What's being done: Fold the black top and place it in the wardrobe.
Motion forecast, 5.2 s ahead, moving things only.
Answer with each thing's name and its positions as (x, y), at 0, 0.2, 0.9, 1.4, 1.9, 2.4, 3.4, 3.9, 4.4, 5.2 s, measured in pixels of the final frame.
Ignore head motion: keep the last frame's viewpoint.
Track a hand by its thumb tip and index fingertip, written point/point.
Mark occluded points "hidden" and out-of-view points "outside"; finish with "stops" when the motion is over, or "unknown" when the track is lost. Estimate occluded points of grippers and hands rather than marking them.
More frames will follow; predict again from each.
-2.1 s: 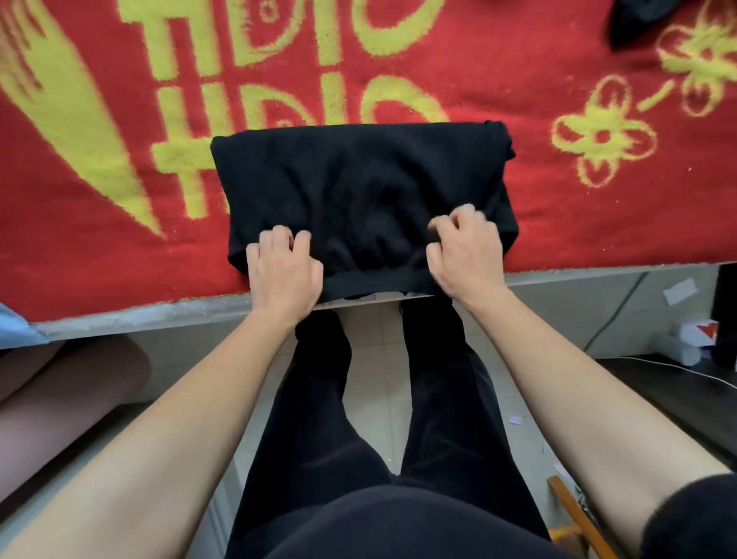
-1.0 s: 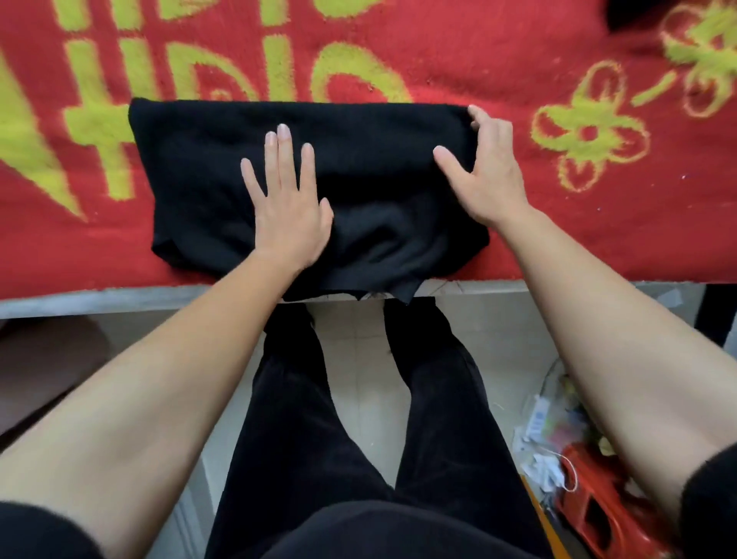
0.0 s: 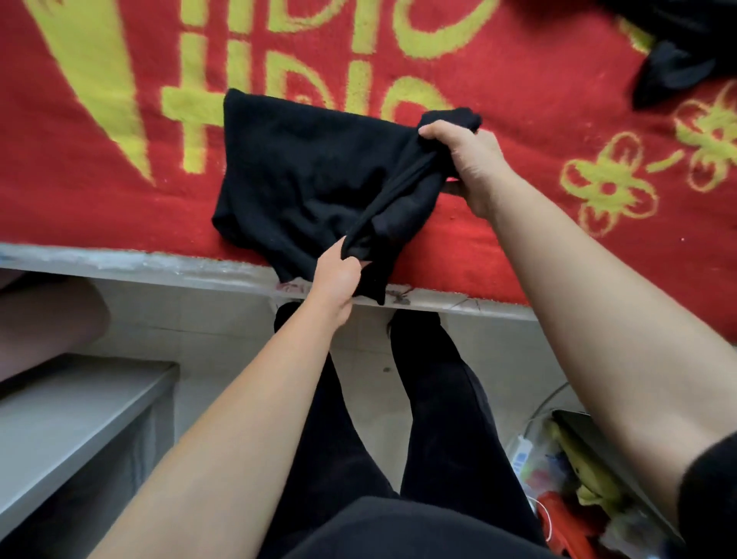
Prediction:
plain black top: (334, 190) (284, 195) (285, 184) (283, 179) (275, 173) (75, 188) outside outside outside (73, 552)
left hand: (362, 263)/(376, 237) (300, 248)/(300, 231) (267, 156)/(249, 107) (228, 148)/(207, 149) (242, 148)/(253, 154) outside/(1, 170) outside outside outside outside
right hand: (420, 133)/(425, 135) (280, 97)/(310, 109) (313, 189)/(335, 142) (337, 173)/(391, 164) (336, 180)/(338, 180) (222, 75)/(237, 85) outside outside outside (55, 541)/(64, 529)

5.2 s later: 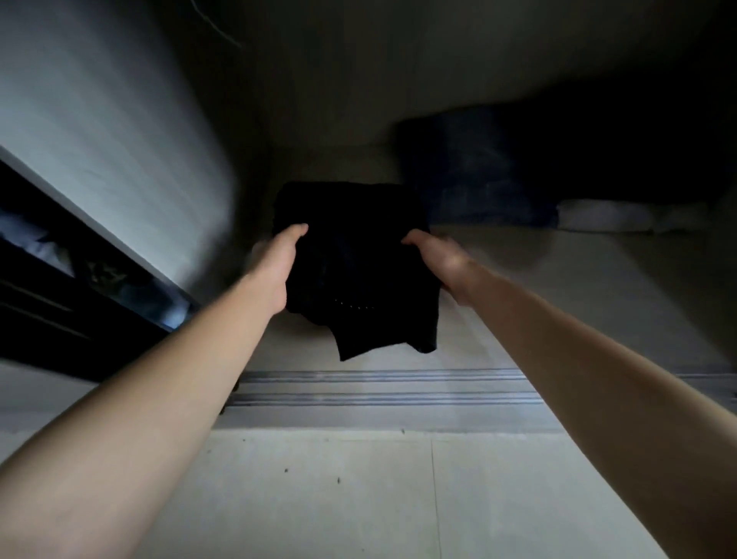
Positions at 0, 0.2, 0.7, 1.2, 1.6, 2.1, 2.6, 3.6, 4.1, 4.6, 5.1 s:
plain black top: (357, 263) (340, 219) (354, 173) (365, 160) (365, 160) hidden hidden hidden hidden hidden hidden
left hand: (315, 219)/(307, 236) (292, 197)/(294, 200) (322, 177)/(311, 158) (343, 199)/(327, 173) outside/(417, 17) unknown
right hand: (402, 236)/(400, 246) (380, 201)/(381, 201) (390, 198)/(395, 163) (451, 203)/(464, 176) outside unknown

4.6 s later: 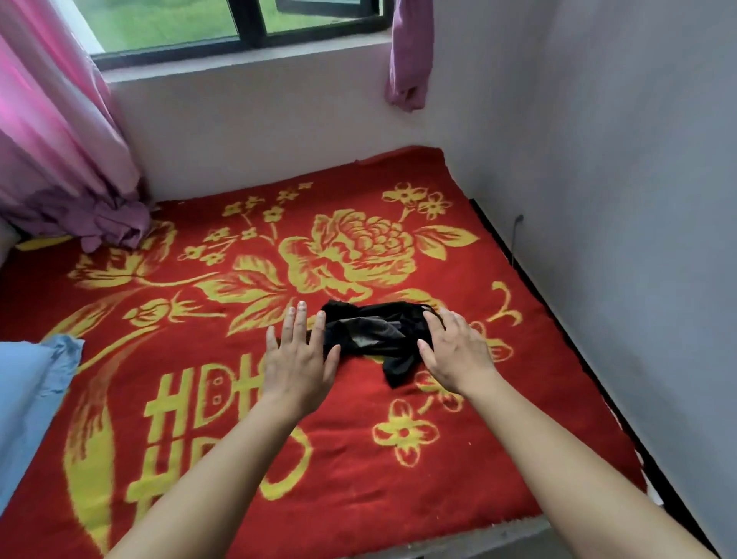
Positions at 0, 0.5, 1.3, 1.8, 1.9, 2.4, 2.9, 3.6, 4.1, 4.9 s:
black T-shirt with gray square print: (374, 334) (374, 334) (351, 405) (371, 408) (375, 416) (358, 366) (352, 346) (358, 369) (372, 338) (378, 375)
left hand: (338, 345)/(319, 311) (348, 361)/(346, 337) (316, 478)/(303, 492) (372, 365)/(388, 339) (371, 372)/(378, 360) (320, 303)/(312, 298) (305, 333)/(282, 329) (279, 328)/(256, 339) (253, 247)/(215, 265) (324, 288)/(316, 294)
right hand: (419, 338)/(429, 308) (399, 381)/(407, 355) (406, 415)/(417, 424) (428, 412)/(428, 412) (438, 421)/(437, 414) (440, 334)/(441, 324) (441, 328)/(441, 331) (456, 326)/(453, 327) (513, 233)/(504, 220) (419, 282)/(423, 280)

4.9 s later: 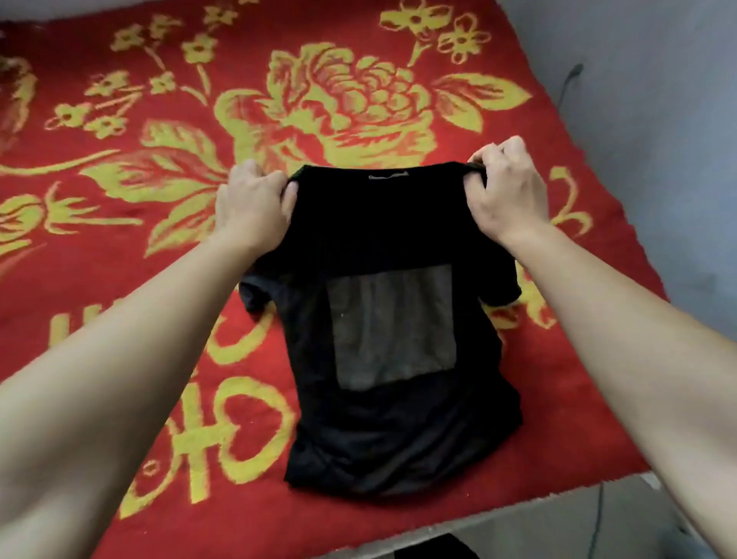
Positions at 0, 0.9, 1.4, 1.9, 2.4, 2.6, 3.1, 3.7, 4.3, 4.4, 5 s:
black T-shirt with gray square print: (389, 325) (386, 315) (389, 343) (387, 354) (390, 346) (390, 346) (406, 343) (414, 334) (392, 344) (394, 345) (388, 341)
left hand: (290, 179)/(275, 190) (304, 382)/(277, 389) (280, 461)/(279, 492) (286, 470)/(253, 476) (367, 369)/(355, 340) (404, 313)/(400, 276) (453, 278)/(438, 251) (455, 270)/(450, 233) (254, 266)/(241, 292) (268, 267)/(256, 281) (306, 247)/(292, 234)
right hand: (475, 167)/(478, 163) (469, 355)/(498, 344) (518, 436)/(538, 445) (505, 447)/(541, 423) (484, 344)/(490, 334) (532, 278)/(517, 301) (566, 247)/(587, 257) (579, 237)/(584, 239) (371, 294)/(405, 259) (371, 293)/(406, 258) (412, 270)/(424, 258)

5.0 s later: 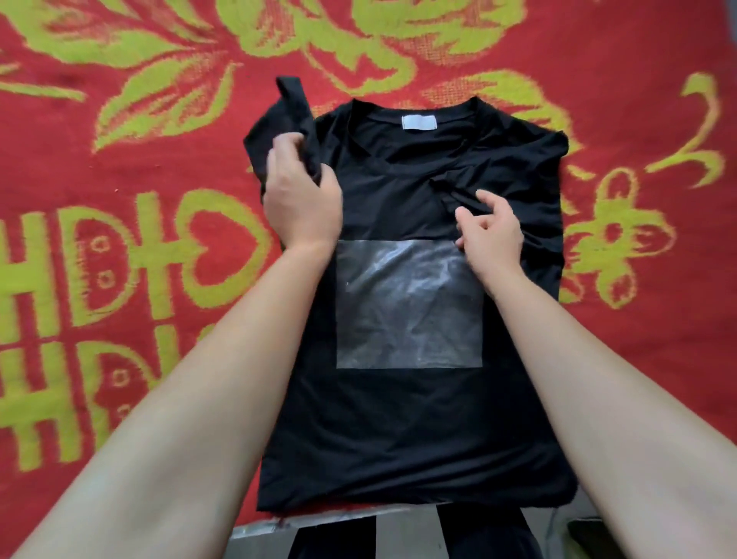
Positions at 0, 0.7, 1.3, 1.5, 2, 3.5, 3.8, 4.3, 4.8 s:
black T-shirt with gray square print: (412, 300) (416, 294) (416, 301) (421, 316) (457, 377) (420, 204) stops
left hand: (316, 164)/(296, 140) (390, 250)/(371, 208) (336, 461)/(302, 476) (329, 478)/(310, 502) outside (384, 194)/(361, 152) (377, 199)/(351, 155) (375, 251)/(352, 213) (338, 331)/(340, 277)
right hand: (461, 212)/(478, 195) (486, 269)/(505, 231) (521, 456)/(550, 460) (528, 466)/(555, 475) (628, 543)/(620, 555) (469, 180)/(483, 141) (477, 185)/(511, 144) (547, 178)/(572, 188) (530, 248)/(538, 251)

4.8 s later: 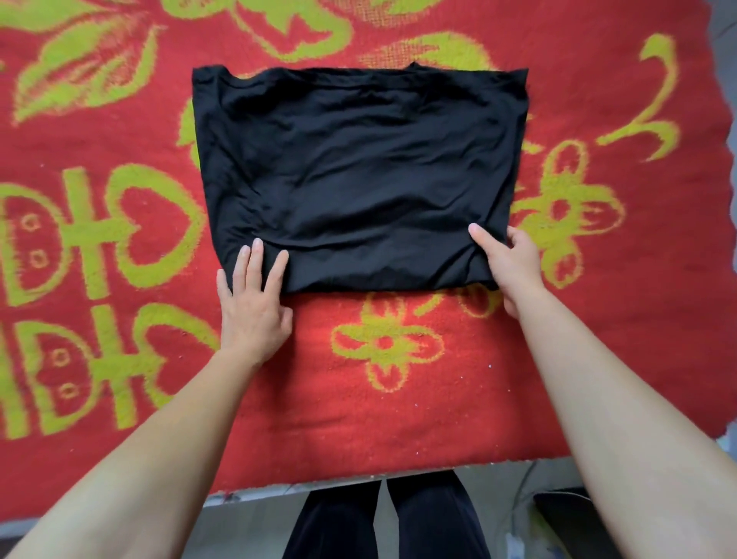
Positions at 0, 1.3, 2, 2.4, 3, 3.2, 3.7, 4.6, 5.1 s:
black T-shirt with gray square print: (363, 182) (393, 233) (287, 198) (260, 202) (272, 246) (282, 288) (276, 295) (225, 226) (278, 305)
left hand: (277, 311)/(277, 256) (487, 164)/(494, 170) (204, 126)/(227, 124) (179, 206)/(174, 164) (250, 303)/(255, 310) (263, 352)/(266, 359) (242, 294)/(241, 308) (181, 280)/(186, 280) (239, 321)/(237, 321)
right hand: (468, 225)/(483, 229) (469, 275)/(478, 279) (247, 279)/(256, 277) (249, 266)/(270, 268) (348, 305)/(353, 326) (352, 343)/(366, 364) (324, 280)/(349, 274) (334, 251)/(335, 281) (348, 298)/(356, 295)

